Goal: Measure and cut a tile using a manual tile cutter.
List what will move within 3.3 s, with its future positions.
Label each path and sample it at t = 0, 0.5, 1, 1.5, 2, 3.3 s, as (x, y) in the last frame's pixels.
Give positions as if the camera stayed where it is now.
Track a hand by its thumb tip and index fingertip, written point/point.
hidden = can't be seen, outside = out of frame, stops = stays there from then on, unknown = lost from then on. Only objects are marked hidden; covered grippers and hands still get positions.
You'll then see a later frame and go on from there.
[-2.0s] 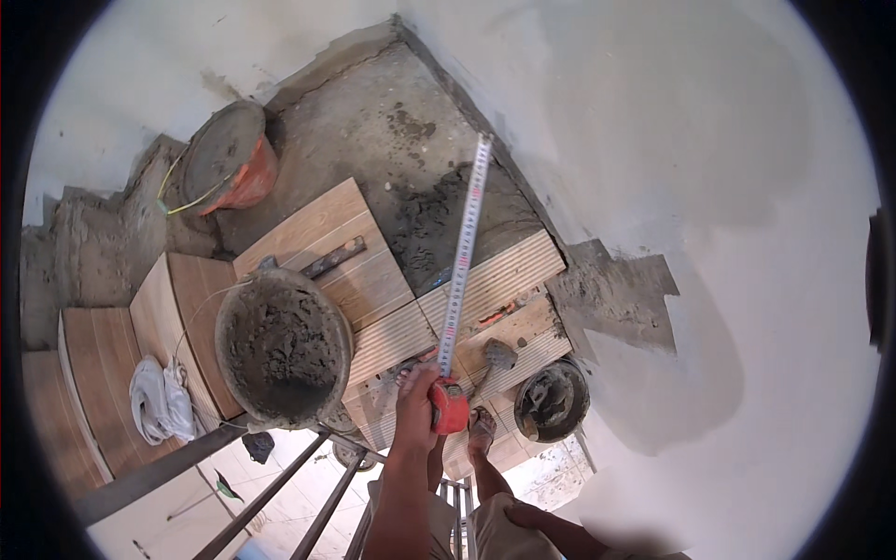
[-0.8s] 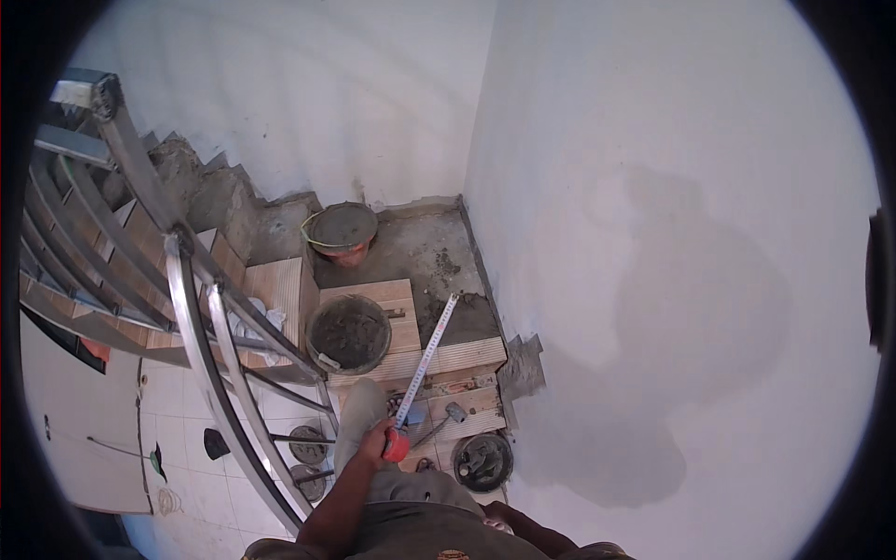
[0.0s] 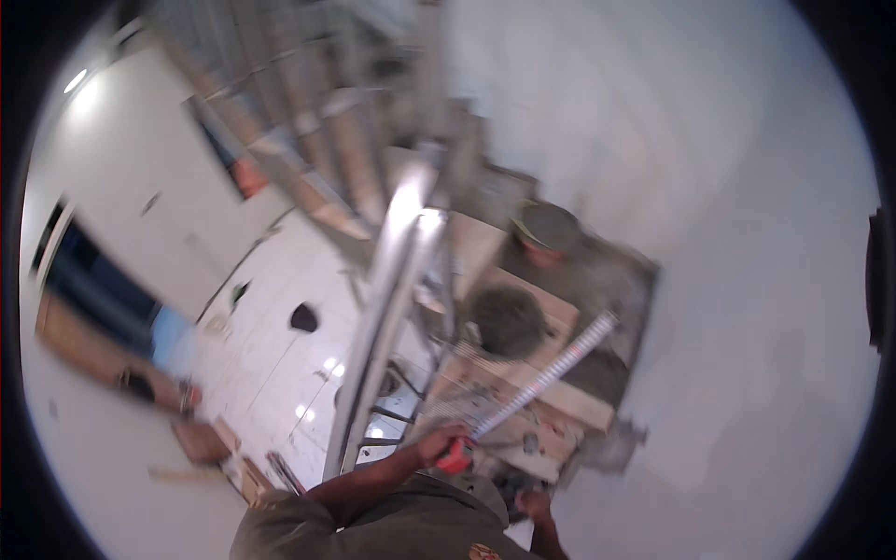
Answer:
red tape measure: (454, 456) (436, 460) (330, 484) (275, 514) outside (305, 543)
left hand: (470, 431)/(476, 437) (446, 434)/(452, 438) (317, 462)/(326, 459) (255, 510)/(260, 506) outside (292, 537)/(295, 537)
right hand: (520, 494)/(517, 491) (520, 408)/(525, 410) (382, 361)/(384, 330) (372, 344)/(378, 323) (382, 325)/(380, 326) (361, 446)/(361, 438)

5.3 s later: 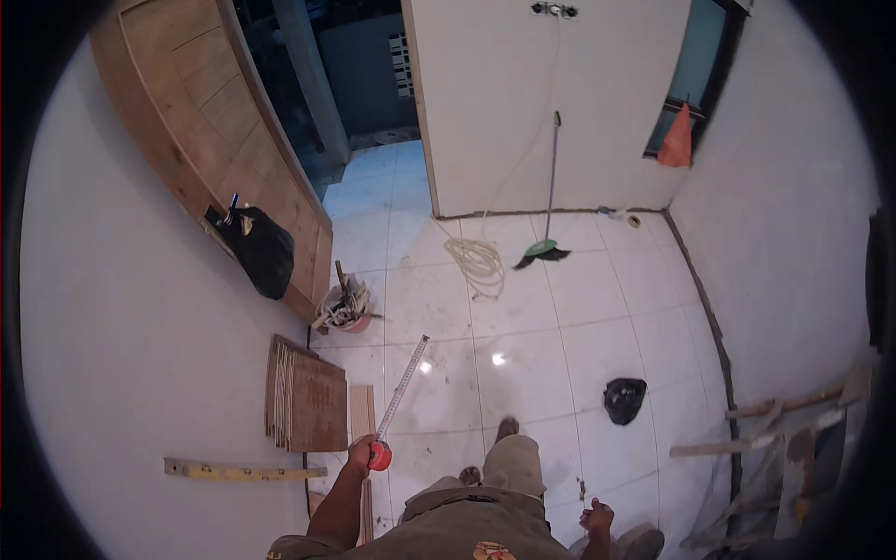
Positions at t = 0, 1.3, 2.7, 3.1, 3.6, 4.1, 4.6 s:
red tape measure: (378, 455) (416, 317) (565, 456) (551, 542) outside hidden hidden
left hand: (375, 436)/(378, 438) (396, 326)/(403, 323) (576, 463)/(573, 460) (553, 554)/(550, 551) outside unknown
right hand: (594, 500)/(591, 504) (444, 212)/(438, 211) (374, 432)/(377, 425) outside outside unknown

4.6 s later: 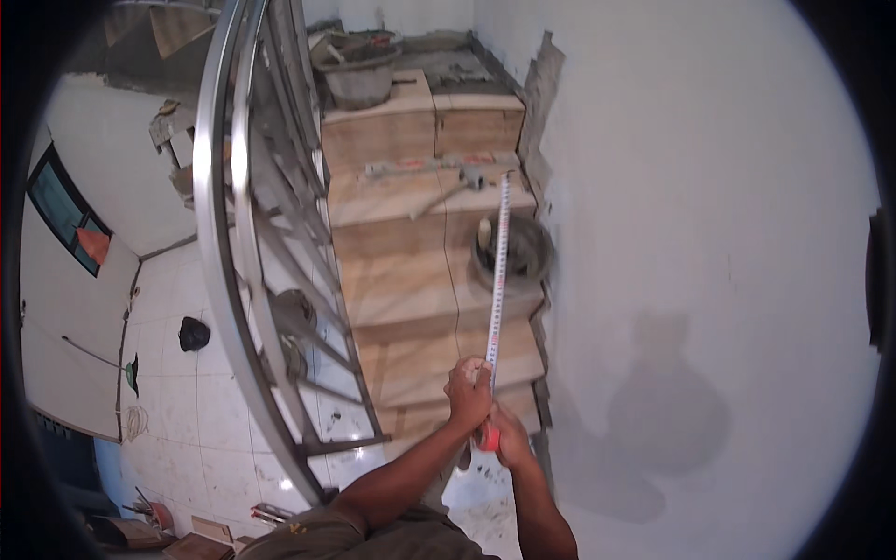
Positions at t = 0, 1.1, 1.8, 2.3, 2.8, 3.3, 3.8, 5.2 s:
red tape measure: (487, 435) (489, 249) (456, 221) (449, 223) (448, 215) (452, 212) stops
left hand: (485, 367)/(483, 365) outside outside outside outside outside outside outside
right hand: (493, 408)/(479, 408) (477, 226)/(471, 238) (451, 202)/(448, 210) (446, 203)/(442, 212) (444, 197)/(440, 205) (447, 192)/(442, 202) (447, 193)/(443, 203) (458, 187)/(457, 200)

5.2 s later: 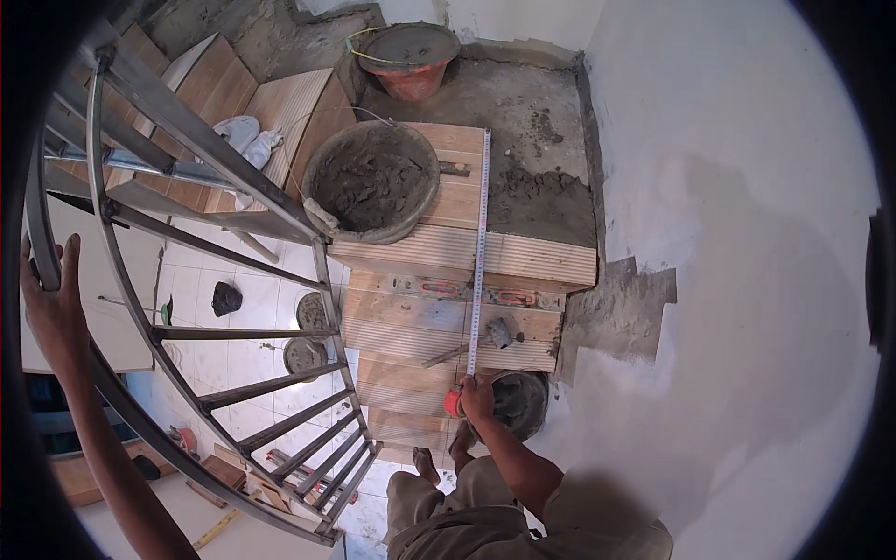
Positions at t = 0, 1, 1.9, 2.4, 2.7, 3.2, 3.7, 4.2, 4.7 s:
red tape measure: (454, 402) (456, 403) (456, 402) (455, 402) (454, 401) (454, 402) (455, 400) (459, 401) (457, 375)
left hand: (74, 253)/(40, 241) (72, 254)/(45, 242) (59, 281)/(57, 239) (55, 288)/(62, 242) (56, 277)/(58, 239) (64, 269)/(65, 233) (75, 256)/(62, 227) (76, 249)/(53, 235) (84, 212)/(55, 202)
right hand: (467, 376)/(464, 383) (472, 377)/(470, 382) (470, 377)/(471, 379) (470, 377)/(470, 379) (470, 377)/(471, 379) (472, 377)/(471, 379) (473, 377)/(475, 378) (474, 376)/(474, 379) (471, 342)/(467, 346)

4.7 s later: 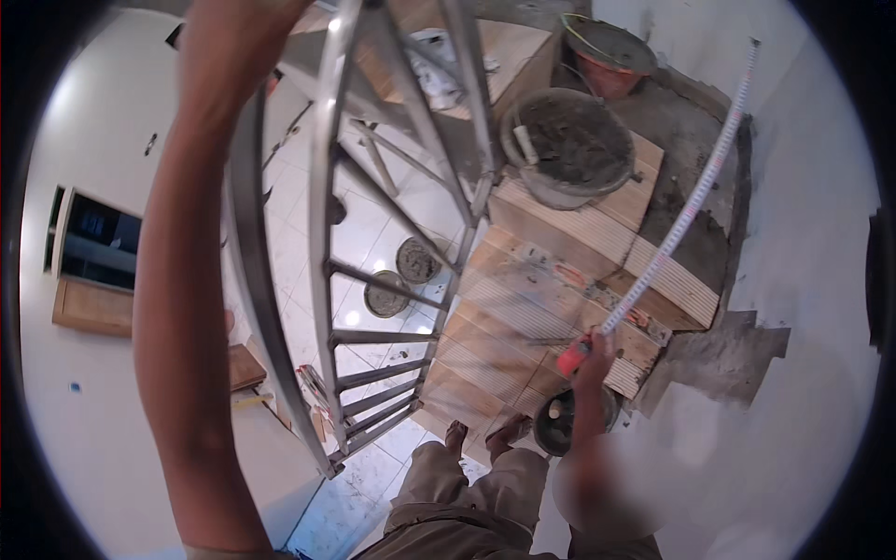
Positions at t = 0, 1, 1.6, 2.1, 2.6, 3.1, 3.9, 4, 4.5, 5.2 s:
red tape measure: (573, 360) (480, 467) (353, 432) (286, 403) (253, 357) (240, 362) (247, 323) (250, 321) (261, 310) (335, 333)
square wood-look tile: hidden (241, 366) (241, 366) (241, 366) (241, 366) (241, 366) (241, 363) (245, 364) (246, 349) (304, 355)
left hand: outside (341, 416)/(319, 391) (348, 461)/(338, 428) (277, 385)/(291, 384) (248, 349)/(254, 347) (238, 368)/(240, 363) (251, 332)/(253, 327) (255, 329)/(255, 327) (267, 318)/(266, 316) (341, 342)/(339, 341)
right hand: (600, 333)/(594, 336) (487, 464)/(489, 452) (351, 518)/(342, 508) (275, 385)/(279, 388) (241, 341)/(244, 343) (227, 341)/(230, 341) (231, 368)/(237, 365) (232, 363)/(238, 362) (233, 345)/(236, 346) (279, 354)/(285, 357)

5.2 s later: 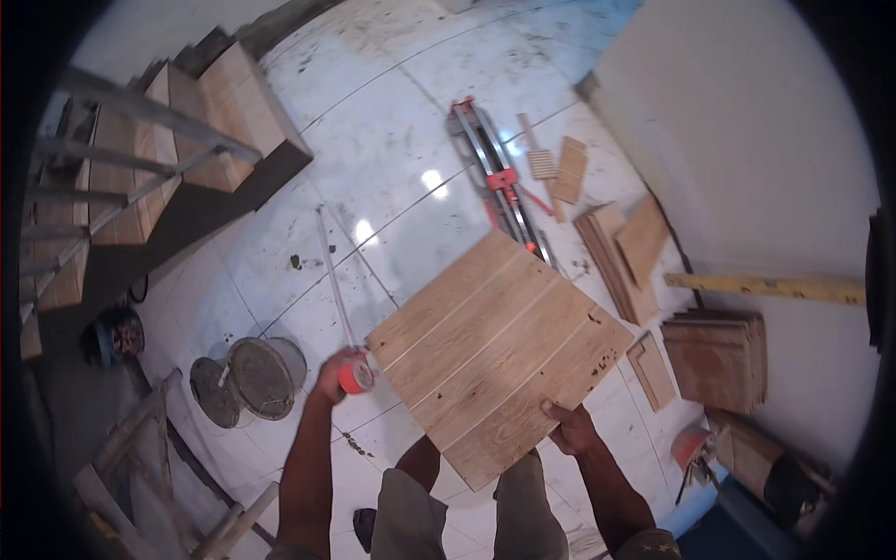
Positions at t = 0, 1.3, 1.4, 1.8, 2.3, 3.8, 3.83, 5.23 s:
red tape measure: (356, 377) (380, 405) (386, 409) (390, 411) (373, 400) (331, 320) (331, 319) (335, 313)
square wood-look tile: (497, 357) (426, 312) (424, 313) (424, 316) stops
left hand: (350, 350)/(360, 353) (365, 390)/(374, 386) (371, 394)/(381, 392) (382, 395)/(391, 395) (365, 382)/(373, 383) (342, 297)/(340, 308) (341, 297)/(339, 306) (341, 299)/(334, 302)
right hand: (548, 402)/(546, 379) (471, 306)/(463, 297) (467, 304)/(463, 295) (467, 298)/(482, 286) (441, 242)/(449, 212) (436, 252)/(428, 242) (436, 252)/(427, 243) (442, 256)/(438, 252)

